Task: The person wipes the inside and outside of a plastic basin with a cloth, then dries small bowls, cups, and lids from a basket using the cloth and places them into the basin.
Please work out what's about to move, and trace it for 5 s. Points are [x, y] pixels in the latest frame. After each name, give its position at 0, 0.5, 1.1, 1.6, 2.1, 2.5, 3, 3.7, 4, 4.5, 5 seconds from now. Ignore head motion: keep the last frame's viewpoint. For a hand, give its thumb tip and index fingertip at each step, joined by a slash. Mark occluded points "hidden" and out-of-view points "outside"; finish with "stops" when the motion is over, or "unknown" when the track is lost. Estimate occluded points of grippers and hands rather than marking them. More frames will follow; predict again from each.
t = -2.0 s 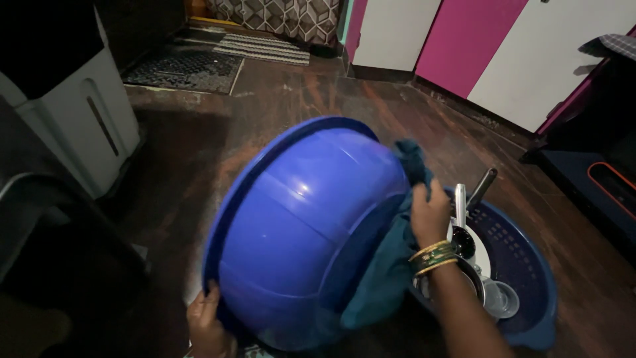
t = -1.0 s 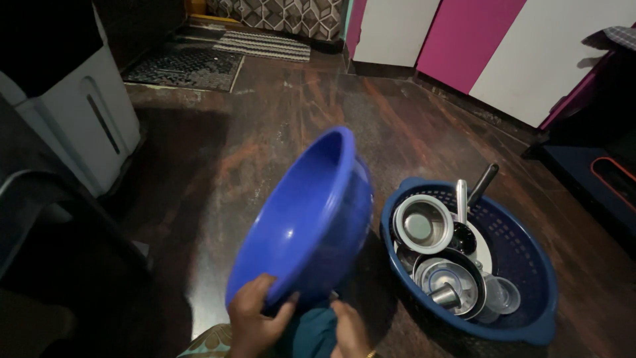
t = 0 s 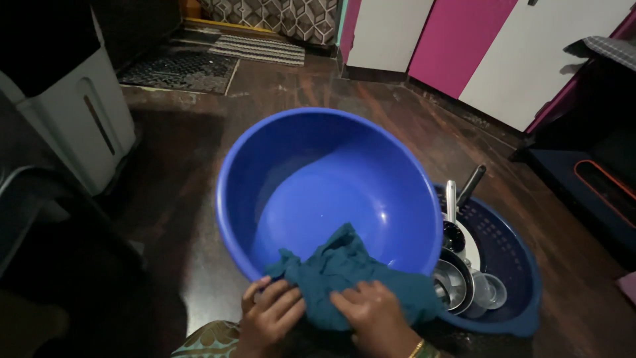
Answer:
blue plastic basin: [329, 204] [332, 252] [346, 258] [354, 250] [353, 245] [350, 246] [350, 245] [285, 238] [260, 242] [286, 240] [292, 229]
teal cloth: [343, 276] [333, 315] [309, 320] [287, 306] [333, 280] [365, 289] [334, 319] [372, 338] [407, 344] [421, 341] [443, 279]
left hand: [297, 312]/[301, 301] [252, 298]/[231, 255] [251, 303]/[247, 254] [251, 300]/[252, 254] [253, 300]/[250, 254] [254, 300]/[247, 256] [252, 297]/[242, 259] [219, 290]/[199, 261] [209, 286]/[179, 271] [234, 277]/[219, 272] [283, 263]/[253, 250]
right hand: [355, 328]/[331, 295] [345, 348]/[337, 335] [334, 342]/[339, 299] [291, 304]/[273, 275] [323, 208]/[320, 207] [392, 240]/[387, 231] [365, 326]/[369, 320] [394, 353]/[371, 339] [428, 357]/[413, 330] [450, 356]/[442, 325] [490, 270]/[496, 251]

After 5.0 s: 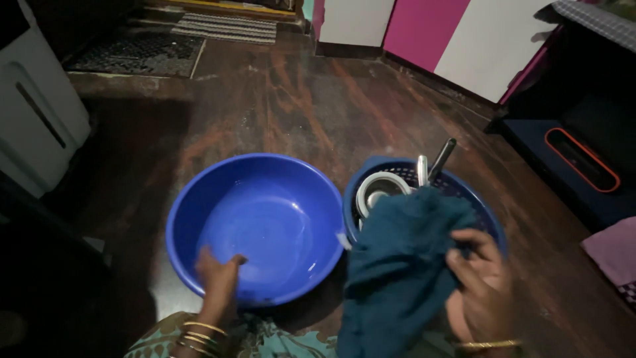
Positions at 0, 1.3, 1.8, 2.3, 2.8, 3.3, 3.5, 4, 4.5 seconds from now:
teal cloth: [402, 264] [366, 294] [367, 302] [342, 314] [330, 297] [335, 292] [335, 292] [339, 284] [341, 280]
small steel cup: [407, 267] [407, 267] [407, 267] [407, 267] [407, 267] [400, 279] [402, 283] [376, 258] [369, 263]
dark blue perforated basket: [429, 224] [429, 224] [429, 224] [429, 224] [426, 225] [424, 236] stops
left hand: [246, 256]/[215, 244] [335, 329]/[337, 270] [283, 295]/[285, 294] [328, 282]/[345, 284] [307, 277]/[321, 277] [322, 276]/[332, 270] [323, 277]/[329, 274] [322, 266]/[328, 258] [359, 298]/[359, 282]
right hand: [448, 252]/[454, 232] [412, 289]/[407, 273] [434, 281]/[433, 271] [348, 278]/[353, 268] [378, 275]/[381, 262] [396, 269]/[401, 263] [406, 270]/[414, 273] [389, 267]/[388, 265] [357, 299]/[353, 293]

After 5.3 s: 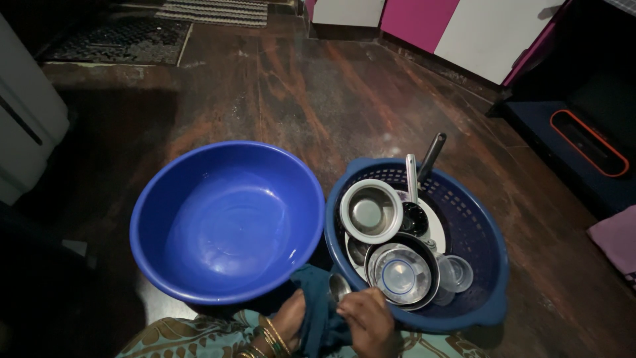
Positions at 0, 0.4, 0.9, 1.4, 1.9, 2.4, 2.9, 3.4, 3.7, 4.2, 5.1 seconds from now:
teal cloth: [318, 308] [309, 299] [316, 300] [312, 306] [317, 307] [315, 305] [317, 301] [321, 305] [315, 305] [315, 306] [326, 311]
small steel cup: [339, 288] [289, 269] [295, 276] [312, 308] [317, 311] [317, 311] [319, 313] [324, 312] [319, 315] [316, 317] hidden
left hand: [317, 287]/[331, 289] [278, 259]/[299, 257] [274, 260]/[285, 260] [308, 281]/[318, 286] [313, 287]/[319, 296] [311, 285]/[317, 291] [311, 286]/[312, 288] [313, 293]/[313, 298] [311, 285]/[318, 296] [312, 288]/[317, 299] [324, 297]/[326, 287]
right hand: [337, 310]/[342, 303] [335, 328]/[331, 302] [366, 309]/[373, 290] [311, 348]/[318, 317] [329, 341]/[327, 310] [332, 337]/[326, 319] [339, 333]/[329, 310] [340, 332]/[332, 305] [337, 335]/[328, 316] [337, 337]/[325, 317] [342, 328]/[338, 307]

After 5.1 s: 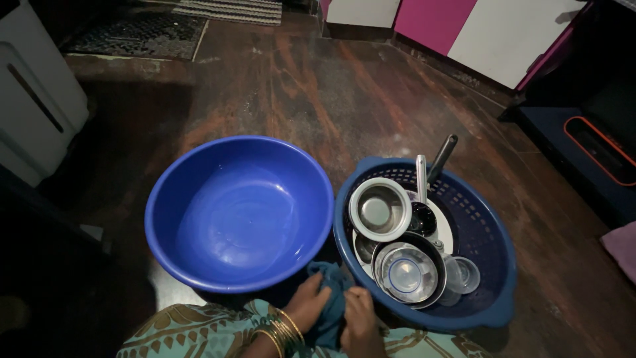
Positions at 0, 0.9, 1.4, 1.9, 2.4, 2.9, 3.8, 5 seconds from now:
teal cloth: [331, 301] [318, 286] [307, 287] [307, 286] [320, 283] [326, 281] [324, 281] [297, 276]
small steel cup: hidden [300, 244] [277, 247] [213, 243] stops
clear clip lid with blue ring: [405, 275] [405, 275] [405, 275] [405, 275] [405, 275] [400, 272] [401, 267] [277, 241]
left hand: [329, 287]/[331, 278] [285, 259]/[281, 257] [272, 255]/[262, 271] [271, 256]/[266, 269] [288, 247]/[296, 240] [305, 255]/[313, 246] [306, 264]/[310, 248] [240, 236]/[269, 219]
right hand: [346, 318]/[343, 297] [353, 311]/[358, 305] [343, 318]/[340, 312] [331, 318]/[336, 309] [403, 275]/[413, 261] [395, 267]/[396, 252] [386, 275]/[385, 269] [347, 305]/[343, 278]

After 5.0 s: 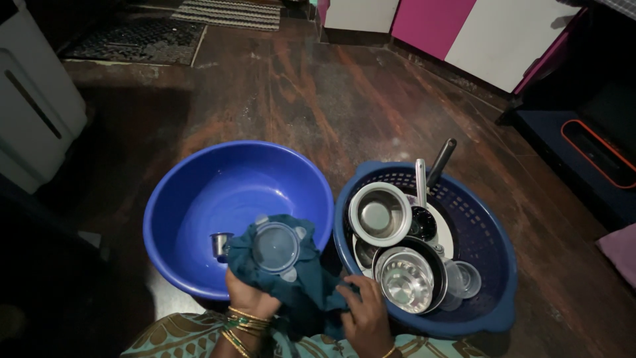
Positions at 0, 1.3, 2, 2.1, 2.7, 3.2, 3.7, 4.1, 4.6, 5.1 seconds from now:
teal cloth: [296, 281] [323, 296] [321, 295] [323, 297] [325, 299] [325, 298] [324, 298] stops
clear clip lid with blue ring: [275, 247] [336, 283] [338, 288] [341, 288] [339, 281] [343, 288] [339, 283] [335, 283] [328, 296] [326, 295]
left hand: [239, 241]/[268, 224] [318, 279]/[338, 281] [316, 282]/[334, 288] [320, 285]/[337, 290] [322, 285]/[338, 288] [321, 288]/[337, 294] [323, 288]/[336, 286] [309, 278]/[327, 273] [307, 279]/[325, 280] [306, 277]/[320, 280]
right hand: [346, 310]/[342, 283] [335, 313]/[336, 281] [329, 330]/[329, 317] [332, 327]/[331, 317] [346, 303]/[343, 289] [338, 319]/[337, 313] [347, 307]/[343, 293] [358, 301]/[359, 286] [356, 297]/[348, 279] [353, 303]/[346, 285]

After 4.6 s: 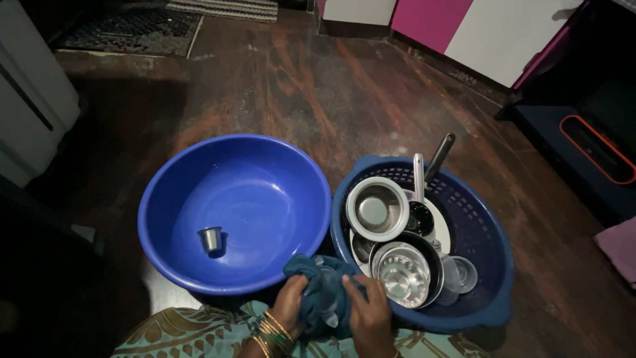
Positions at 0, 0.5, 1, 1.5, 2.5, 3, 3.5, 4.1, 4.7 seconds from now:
teal cloth: [320, 291] [318, 292] [319, 294] [312, 290] [303, 277] [322, 289] [330, 298] [332, 299] [318, 289]
clear clip lid with blue ring: [328, 291] [325, 290] [327, 295] [309, 258] [343, 287] [317, 256] [351, 281] [351, 285] [341, 271]
left hand: [306, 274]/[324, 275] [305, 272]/[319, 275] [311, 277]/[317, 281] [291, 263]/[299, 262] [290, 262]/[308, 257] [303, 265]/[301, 259] [337, 308]/[342, 283] [340, 311]/[341, 288] [323, 295]/[323, 277]
right hand: [355, 292]/[347, 274] [352, 298]/[345, 280] [355, 300]/[345, 277] [360, 293]/[354, 279] [367, 285]/[367, 270] [375, 283]/[379, 269] [354, 294]/[353, 281] [353, 289]/[354, 282] [353, 306]/[345, 290]

